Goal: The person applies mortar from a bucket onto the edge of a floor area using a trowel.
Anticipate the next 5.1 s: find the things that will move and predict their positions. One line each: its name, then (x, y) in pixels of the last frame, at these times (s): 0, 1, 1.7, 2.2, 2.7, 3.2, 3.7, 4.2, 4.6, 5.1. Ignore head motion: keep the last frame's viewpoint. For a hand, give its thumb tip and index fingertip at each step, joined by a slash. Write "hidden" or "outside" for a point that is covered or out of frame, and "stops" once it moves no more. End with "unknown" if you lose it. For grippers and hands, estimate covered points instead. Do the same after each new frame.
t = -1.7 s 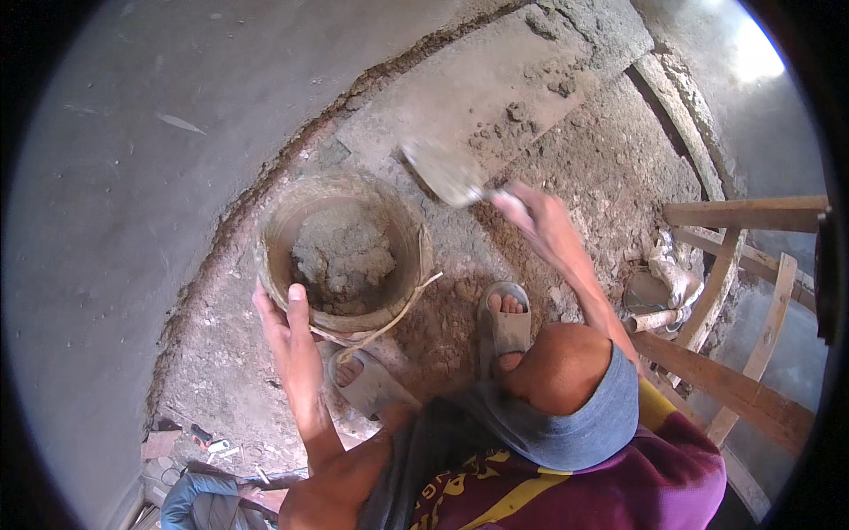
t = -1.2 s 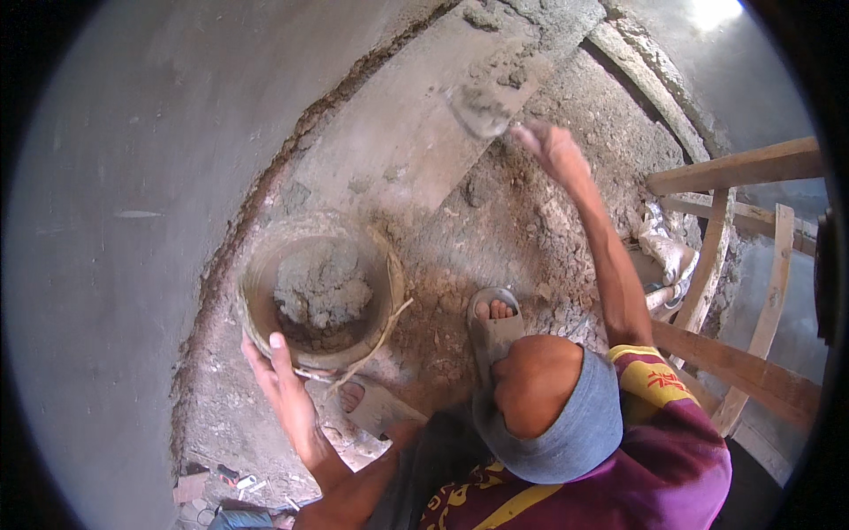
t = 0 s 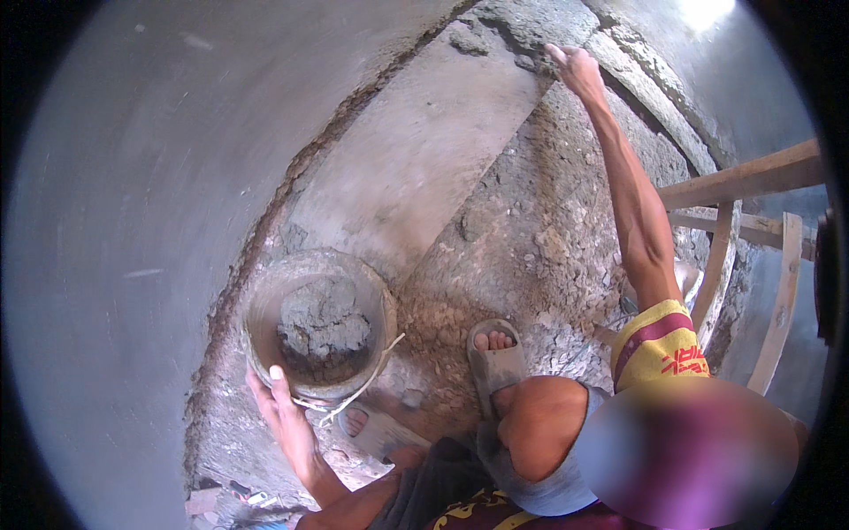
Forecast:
metal trowel with wooden handle: (536, 46) (539, 92) (505, 42) (505, 9) (509, 17) (502, 69) (360, 277) (546, 103) (558, 52) (560, 40)
left hand: (269, 374)/(251, 365) (274, 374)/(255, 360) (264, 376)/(249, 366) (270, 377)/(251, 373) (273, 376)/(255, 359) (270, 372)/(250, 364) (273, 366)/(255, 355) (257, 371)/(245, 364) (248, 373)/(237, 366) (258, 372)/(247, 366)
right hand: (545, 44)/(555, 53) (560, 114)/(564, 121) (516, 62)/(510, 68) (497, 15)/(497, 21) (509, 28)/(506, 31) (505, 109)/(500, 106) (413, 306)/(405, 271) (580, 128)/(570, 135) (579, 66)/(575, 78) (572, 53)/(568, 62)

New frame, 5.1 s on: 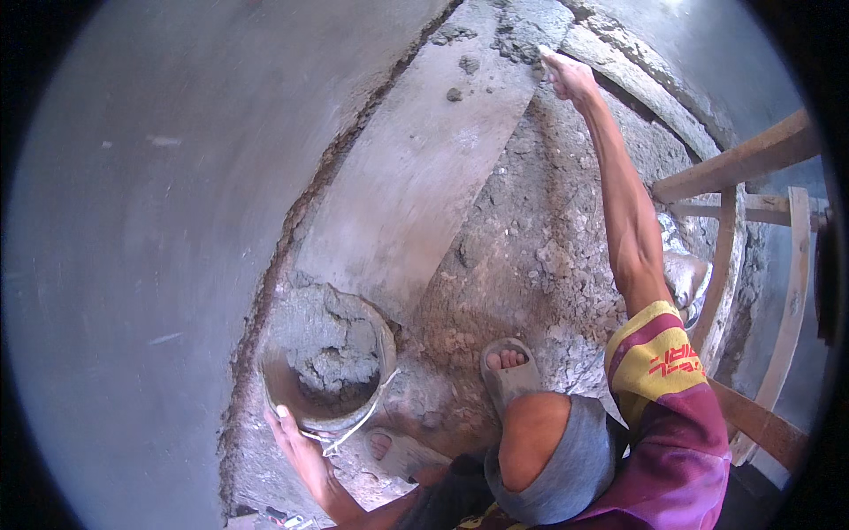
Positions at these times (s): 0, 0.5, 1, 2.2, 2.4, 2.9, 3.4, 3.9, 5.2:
metal trowel with wooden handle: (531, 44) (420, 150) (520, 117) (528, 17) (535, 23) (489, 78) (368, 195) (503, 64) (502, 43)
left hand: (278, 411)/(269, 404) (277, 402)/(270, 387) (278, 408)/(268, 398) (275, 419)/(267, 412) (275, 423)/(265, 415) (281, 402)/(267, 391) (279, 415)/(271, 401) (275, 414)/(266, 402) (279, 419)/(269, 409)
right hand: (545, 56)/(543, 65) (486, 198)/(478, 173) (547, 153)/(537, 145) (534, 23)/(531, 35) (540, 31)/(536, 40) (537, 119)/(531, 109) (430, 238)/(422, 213) (535, 72)/(527, 82) (525, 56)/(520, 53)

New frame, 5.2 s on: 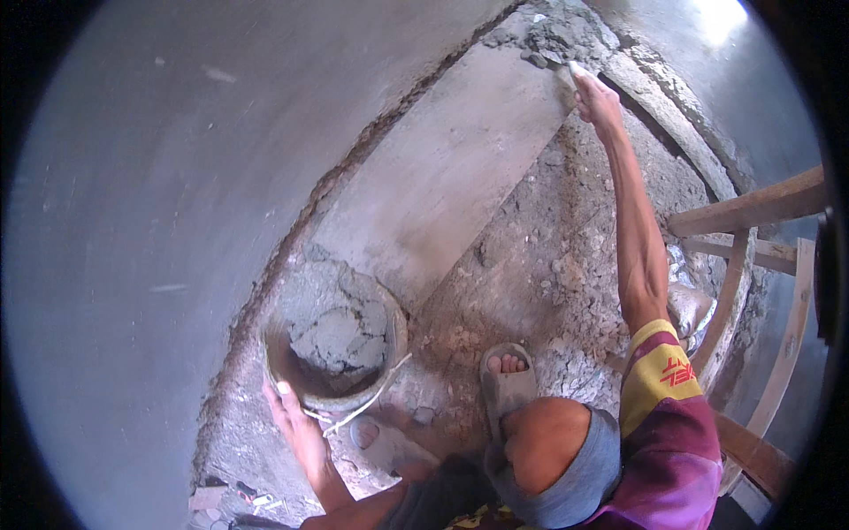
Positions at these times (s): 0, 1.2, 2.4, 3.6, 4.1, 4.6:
metal trowel with wooden handle: (557, 58) (555, 59) (527, 46) (517, 165) (606, 75) (641, 37)
mortar bucket with wire handle: (334, 338) (331, 338) (323, 348) (334, 358) (325, 361) (340, 359)
left hand: (278, 389)/(268, 378) (272, 387)/(262, 377) (281, 389)/(270, 377) (287, 408)/(277, 393) (279, 412)/(271, 402) (292, 411)/(276, 400)
right hand: (578, 74)/(573, 70) (564, 74)/(557, 76) (559, 52)/(556, 45) (569, 194)/(559, 179) (637, 95)/(632, 103) (642, 55)/(634, 57)

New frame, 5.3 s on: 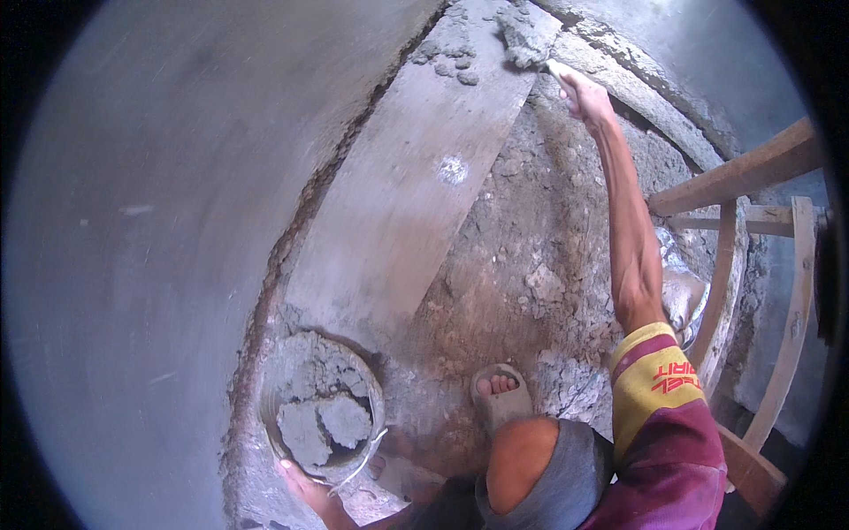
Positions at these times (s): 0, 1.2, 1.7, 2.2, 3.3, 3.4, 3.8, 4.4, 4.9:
metal trowel with wooden handle: (535, 56) (438, 77) (486, 68) (512, 27) (527, 47) (509, 59) (343, 291) (544, 47) (542, 30)
left hand: (281, 466)/(280, 458) (280, 461)/(276, 449) (284, 464)/(275, 456) (296, 473)/(268, 466) (291, 465)/(283, 456) (286, 466)/(280, 457) (286, 452)/(279, 444) (284, 461)/(279, 453) (302, 467)/(275, 461)
right hand: (561, 73)/(555, 80) (477, 88)/(473, 94) (524, 73)/(520, 74) (538, 30)/(539, 36) (550, 67)/(556, 64) (534, 89)/(539, 80) (416, 308)/(403, 276) (548, 64)/(555, 67) (557, 43)/(563, 44)

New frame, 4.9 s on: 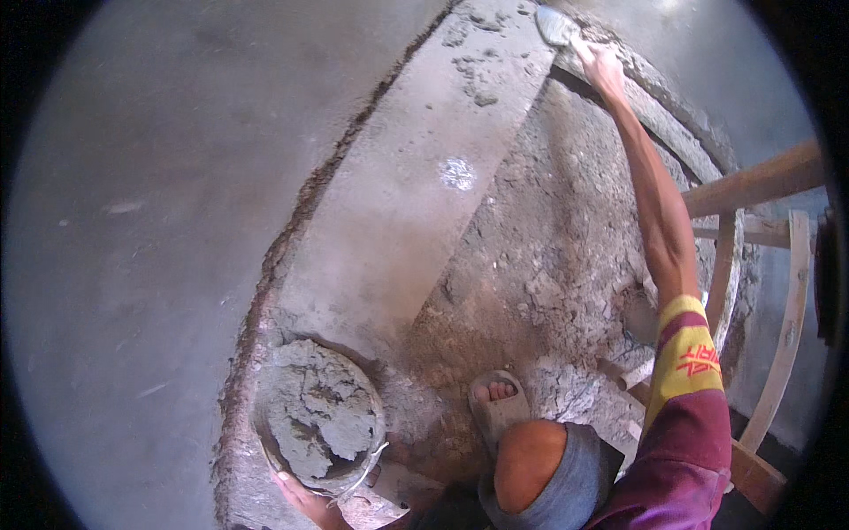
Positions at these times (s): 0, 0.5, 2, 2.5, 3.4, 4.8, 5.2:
metal trowel with wooden handle: (558, 29) (460, 132) (524, 8) (521, 59) (522, 105) (530, 49) (322, 399)
mortar bucket with wire handle: (320, 415) (319, 421) (320, 421) (326, 398) (335, 422) (331, 426) (344, 421)
left hand: (305, 473)/(276, 466) (303, 482)/(277, 475) (290, 477)/(281, 468) (285, 468)/(284, 460) (319, 477)/(309, 469) (303, 486)/(307, 468) (313, 481)/(315, 465)
right hand: (574, 43)/(579, 44) (531, 106)/(529, 119) (547, 24)/(549, 22) (560, 89)/(560, 78) (570, 128)/(566, 130) (571, 85)/(558, 59) (406, 392)/(376, 380)

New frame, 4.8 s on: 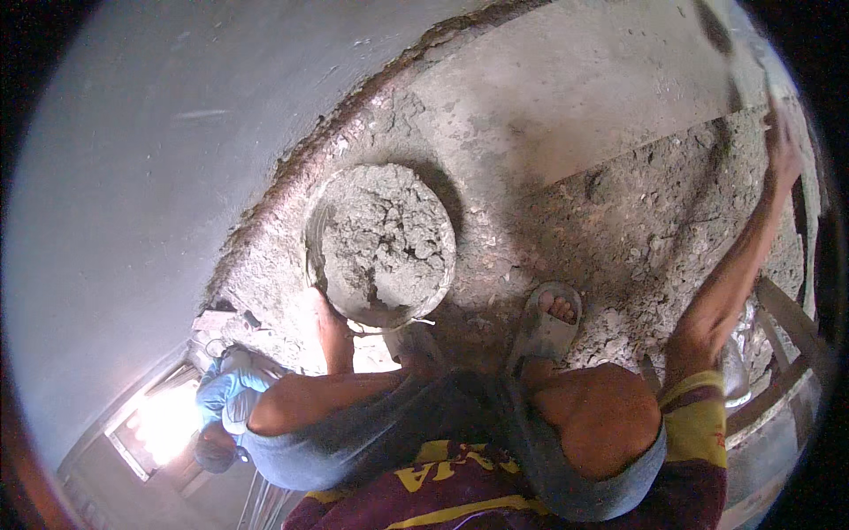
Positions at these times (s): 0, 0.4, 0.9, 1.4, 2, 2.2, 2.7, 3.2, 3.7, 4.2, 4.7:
metal trowel with wooden handle: (759, 64) (417, 203) (610, 119) (462, 154) (521, 196) (697, 104) (637, 26) (508, 184) (599, 153) (667, 192) (640, 236)
mortar bucket with wire handle: (381, 246) (397, 248) (403, 249) (404, 248) (393, 243) (403, 242) (398, 242) (405, 249) (400, 250) (395, 260) (385, 259)
left hand: (315, 296)/(329, 280) (328, 295)/(338, 280) (334, 296)/(346, 282) (333, 294)/(346, 278) (326, 295)/(335, 278) (332, 292)/(341, 275) (331, 294)/(339, 276) (334, 295)/(339, 281) (344, 314)/(325, 287) (347, 343)/(352, 351) (326, 340)/(335, 360)

